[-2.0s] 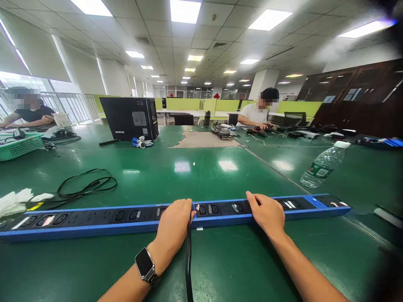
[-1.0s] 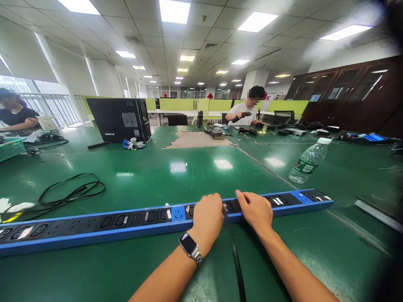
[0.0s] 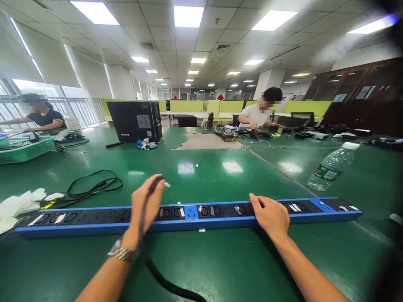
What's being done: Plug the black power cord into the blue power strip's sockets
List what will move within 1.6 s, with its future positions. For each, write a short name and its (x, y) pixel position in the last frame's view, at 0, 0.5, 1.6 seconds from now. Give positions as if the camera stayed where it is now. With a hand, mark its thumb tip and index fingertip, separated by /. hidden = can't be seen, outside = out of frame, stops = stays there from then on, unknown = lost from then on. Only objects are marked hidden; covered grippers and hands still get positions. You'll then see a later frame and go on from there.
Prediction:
black power cord: (146, 256) (129, 262) (229, 249)
left hand: (167, 182)/(166, 179) (153, 212)/(155, 203) (232, 203)/(228, 205)

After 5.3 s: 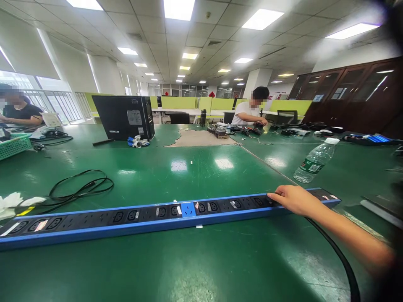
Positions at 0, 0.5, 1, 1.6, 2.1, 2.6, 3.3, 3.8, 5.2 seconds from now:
black power cord: (335, 248) (324, 248) (303, 239) (266, 243) (175, 248) (162, 249) (204, 244) (252, 237) (211, 238)
right hand: (268, 193)/(276, 201) (268, 195)/(276, 202) (248, 189)/(250, 195) (225, 196)/(229, 201) (156, 203)/(155, 206) (155, 197)/(155, 198) (192, 193)/(190, 196) (223, 198)/(223, 201) (187, 201)/(186, 205)

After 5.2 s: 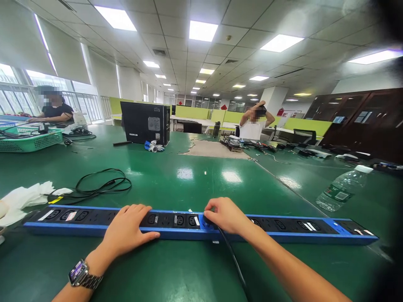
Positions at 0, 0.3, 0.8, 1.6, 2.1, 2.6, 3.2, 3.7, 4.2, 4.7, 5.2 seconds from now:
black power cord: (233, 256) (233, 255) (284, 263) (167, 261) (225, 262) (282, 268) (164, 259) (171, 255) (165, 254) (159, 255) (167, 257)
right hand: (208, 212)/(206, 216) (215, 205)/(212, 208) (245, 214)/(243, 218) (169, 210)/(168, 211) (209, 210)/(206, 214) (247, 214)/(245, 219) (165, 211)/(164, 209) (165, 215)/(164, 213) (163, 214)/(164, 214) (161, 213)/(161, 214) (167, 209)/(167, 210)

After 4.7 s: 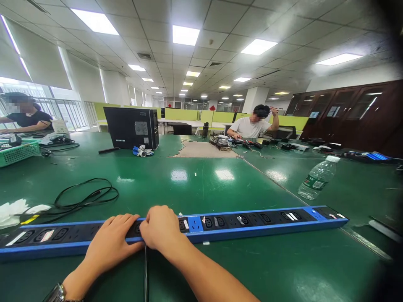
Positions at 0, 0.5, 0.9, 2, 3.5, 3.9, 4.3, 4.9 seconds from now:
black power cord: (146, 267) (154, 268) (159, 265) (262, 253) (234, 253) (263, 257) (222, 258) (163, 267)
right hand: (147, 222)/(148, 223) (154, 217)/(155, 218) (159, 213)/(158, 214) (233, 205)/(232, 211) (209, 203)/(206, 206) (232, 213)/(231, 218) (199, 210)/(197, 215) (161, 211)/(160, 214)

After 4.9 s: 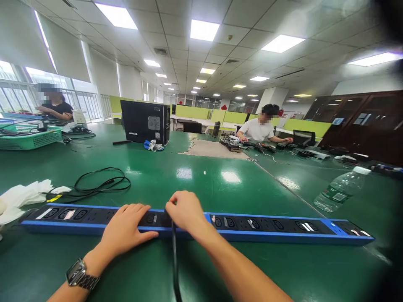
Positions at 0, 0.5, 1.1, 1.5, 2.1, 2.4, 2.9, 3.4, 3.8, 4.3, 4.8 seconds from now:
black power cord: (174, 256) (221, 257) (287, 261) (275, 262) (183, 261) (170, 265) (231, 263) (259, 262) (278, 269) (181, 260) (207, 257)
right hand: (174, 204)/(172, 206) (205, 214)/(202, 216) (247, 211)/(247, 217) (244, 213)/(244, 218) (170, 208)/(167, 210) (165, 211)/(165, 212) (205, 206)/(201, 210) (225, 200)/(222, 203) (243, 216)/(243, 221) (172, 208)/(169, 210) (189, 198)/(186, 202)

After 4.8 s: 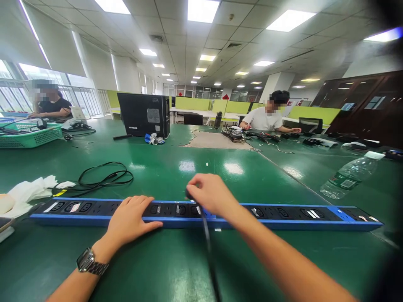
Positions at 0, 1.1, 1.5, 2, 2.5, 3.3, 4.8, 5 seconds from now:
black power cord: (209, 247) (283, 255) (274, 254) (189, 254) (171, 259) (224, 261) (222, 269) (187, 265)
right hand: (189, 190)/(186, 194) (246, 205)/(245, 210) (246, 204)/(244, 209) (172, 201)/(170, 204) (166, 196)/(165, 197) (205, 206)/(203, 209) (194, 195)/(191, 197) (168, 202)/(166, 204)

